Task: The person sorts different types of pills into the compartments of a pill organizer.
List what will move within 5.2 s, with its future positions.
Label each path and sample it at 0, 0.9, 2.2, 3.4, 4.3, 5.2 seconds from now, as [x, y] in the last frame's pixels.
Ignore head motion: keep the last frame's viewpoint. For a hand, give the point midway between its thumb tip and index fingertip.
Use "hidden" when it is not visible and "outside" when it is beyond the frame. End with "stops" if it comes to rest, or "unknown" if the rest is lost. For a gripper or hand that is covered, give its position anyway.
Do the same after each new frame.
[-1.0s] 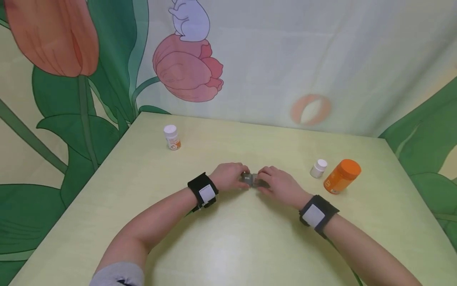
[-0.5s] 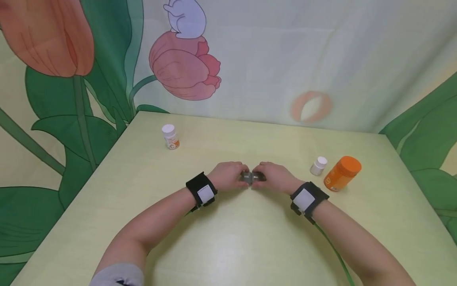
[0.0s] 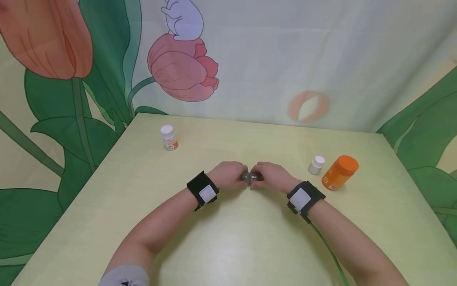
white pill bottle with orange label: [170, 140] [170, 140] [170, 140] [239, 195] [261, 205] [261, 207]
white bottle cap: [166, 130] [166, 130] [167, 130] [240, 187] [263, 196] [263, 198]
left hand: [244, 179] [244, 163] [172, 132] [241, 191] [265, 201] [263, 205]
right hand: [250, 180] [250, 180] [269, 174] [268, 186] [256, 198] [270, 193]

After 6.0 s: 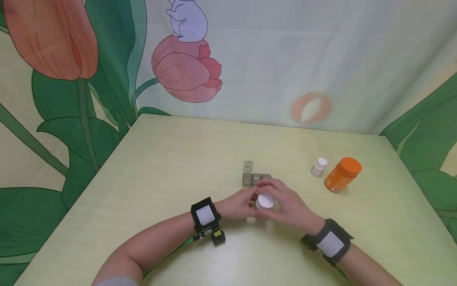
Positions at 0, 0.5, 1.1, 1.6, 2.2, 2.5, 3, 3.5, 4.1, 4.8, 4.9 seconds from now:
white bottle cap: [266, 201] [266, 199] [266, 199] [265, 200] [277, 189] [289, 187] [295, 195] [291, 201] [291, 204] hidden hidden
left hand: [267, 201] [265, 206] [265, 206] [266, 204] [265, 206] [265, 206] [265, 207] [264, 207] [265, 207] [243, 188] [239, 181]
right hand: [255, 200] [268, 195] [266, 200] [259, 199] [272, 188] [284, 187] [288, 192] [285, 199] [285, 203] [264, 202] [262, 202]

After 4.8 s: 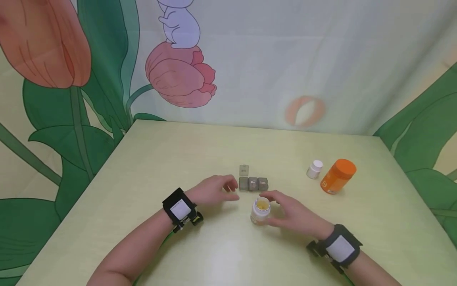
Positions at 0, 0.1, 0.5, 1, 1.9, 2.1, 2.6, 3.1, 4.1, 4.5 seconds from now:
white pill bottle with orange label: [261, 211] [260, 211] [260, 211] [262, 205] [259, 176] [258, 176] [257, 176] [256, 176] stops
left hand: [238, 192] [234, 185] [239, 180] [245, 183] stops
right hand: [259, 205] [257, 206] [254, 208] [256, 201] [254, 176] [253, 177] stops

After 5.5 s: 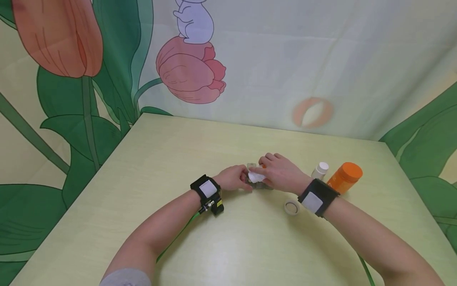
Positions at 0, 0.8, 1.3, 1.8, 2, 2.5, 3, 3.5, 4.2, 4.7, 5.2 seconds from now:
white pill bottle with orange label: [258, 175] [267, 176] [276, 177] [265, 209] [259, 216] stops
white bottle cap: [291, 207] [291, 207] [291, 207] [291, 207] [291, 207] [291, 207] [291, 207] [292, 208] [291, 190] [268, 201] [264, 211]
left hand: [249, 182] [249, 182] [250, 182] [249, 182] [249, 182] [243, 180] [256, 207] [263, 220] stops
right hand: [255, 174] [262, 176] [270, 176] [259, 206] [255, 213] [264, 213] [285, 201] [285, 205] [283, 188] [267, 203] [263, 213]

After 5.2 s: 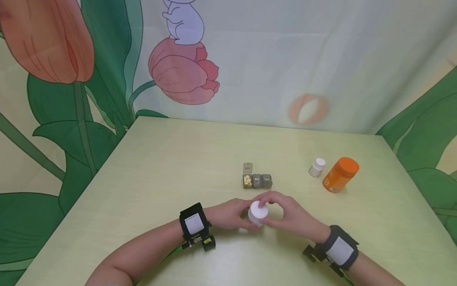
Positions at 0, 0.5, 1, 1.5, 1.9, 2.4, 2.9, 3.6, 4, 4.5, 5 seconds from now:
right hand: [258, 212] [253, 210] [251, 211] [251, 210] [252, 210] [249, 206] [266, 206] [245, 202] [261, 208] [257, 204] [256, 208]

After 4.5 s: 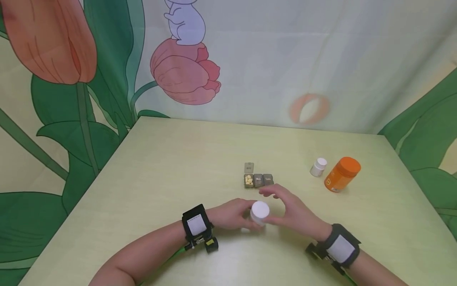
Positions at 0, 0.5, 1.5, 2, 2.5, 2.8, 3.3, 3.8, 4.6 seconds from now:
white pill bottle with orange label: [258, 218] [259, 218] [292, 194] [304, 178] [306, 174] stops
white bottle cap: [261, 210] [261, 209] [297, 186] [309, 169] stops
left hand: [261, 219] [262, 217] [247, 202] [245, 200] [240, 187] [236, 178] [242, 173] stops
right hand: [259, 204] [258, 208] [292, 185] [302, 169] [273, 175] [259, 179] [259, 180] [259, 184] [260, 184]

